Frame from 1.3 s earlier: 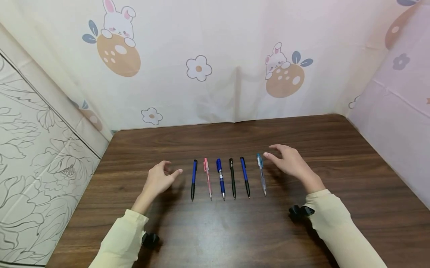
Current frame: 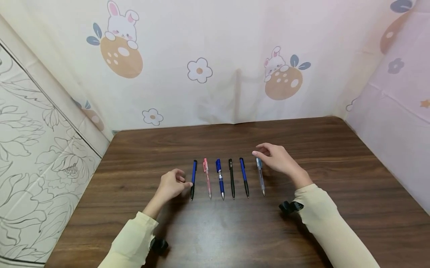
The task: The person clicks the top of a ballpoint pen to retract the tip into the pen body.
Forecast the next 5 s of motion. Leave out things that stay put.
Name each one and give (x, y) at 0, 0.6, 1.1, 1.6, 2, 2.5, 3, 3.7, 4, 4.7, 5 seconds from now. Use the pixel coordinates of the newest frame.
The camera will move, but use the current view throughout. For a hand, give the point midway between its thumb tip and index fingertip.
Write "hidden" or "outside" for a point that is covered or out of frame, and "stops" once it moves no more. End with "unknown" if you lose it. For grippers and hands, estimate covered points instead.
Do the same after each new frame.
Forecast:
slim blue and black pen: (193, 179) (193, 179) (193, 179) (195, 180) (199, 177) (204, 173) (206, 172) (212, 172) (219, 173) (227, 173) (228, 174)
left hand: (194, 181) (199, 185) (202, 186) (202, 186) (204, 183) (210, 178) (212, 179) (219, 177) (227, 178) (233, 178) (234, 179)
right hand: (262, 150) (256, 151) (254, 153) (250, 154) (246, 154) (244, 153) (241, 154) (238, 151) stops

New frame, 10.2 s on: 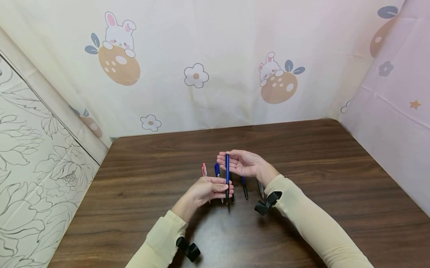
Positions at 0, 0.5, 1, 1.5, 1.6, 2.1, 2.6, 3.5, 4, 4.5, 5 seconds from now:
slim blue and black pen: (228, 179) (227, 178) (227, 179) (226, 179) (226, 180) (226, 179) (226, 180) (215, 183) (205, 183) (199, 183) (194, 184)
left hand: (236, 186) (234, 185) (235, 187) (234, 188) (234, 187) (233, 188) (230, 190) (221, 188) (212, 187) (206, 188) (201, 189)
right hand: (230, 153) (229, 152) (229, 152) (228, 151) (228, 152) (227, 152) (227, 153) (232, 158) (234, 163) stops

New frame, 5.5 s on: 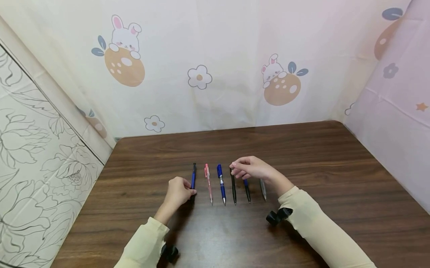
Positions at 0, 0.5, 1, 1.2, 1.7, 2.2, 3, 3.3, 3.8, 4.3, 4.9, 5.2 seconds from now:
slim blue and black pen: (193, 184) (191, 185) (192, 185) (197, 172) stops
pink translucent pen: (209, 184) (209, 184) (209, 184) (209, 184) (209, 184) (209, 184) (210, 183) (210, 182) (211, 180) (214, 178) stops
left hand: (200, 193) (197, 193) (199, 191) (202, 188) (211, 184) (218, 189) (216, 188) (217, 187) (217, 184) (221, 182) stops
right hand: (238, 167) (239, 168) (239, 165) (238, 165) (234, 165) (233, 163) stops

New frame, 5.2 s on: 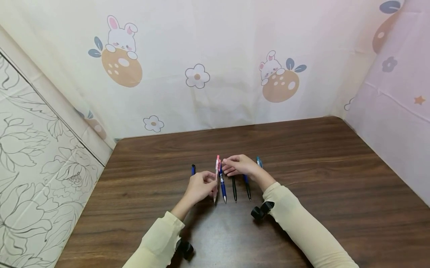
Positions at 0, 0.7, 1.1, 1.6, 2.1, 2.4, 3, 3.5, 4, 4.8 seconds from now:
pink translucent pen: (217, 178) (221, 177) (222, 177) (224, 178) stops
left hand: (223, 182) (226, 182) (229, 181) (231, 181) (232, 183) stops
right hand: (229, 163) (228, 159) (229, 155) (229, 156) (230, 154) (229, 154) (232, 155) (230, 154) stops

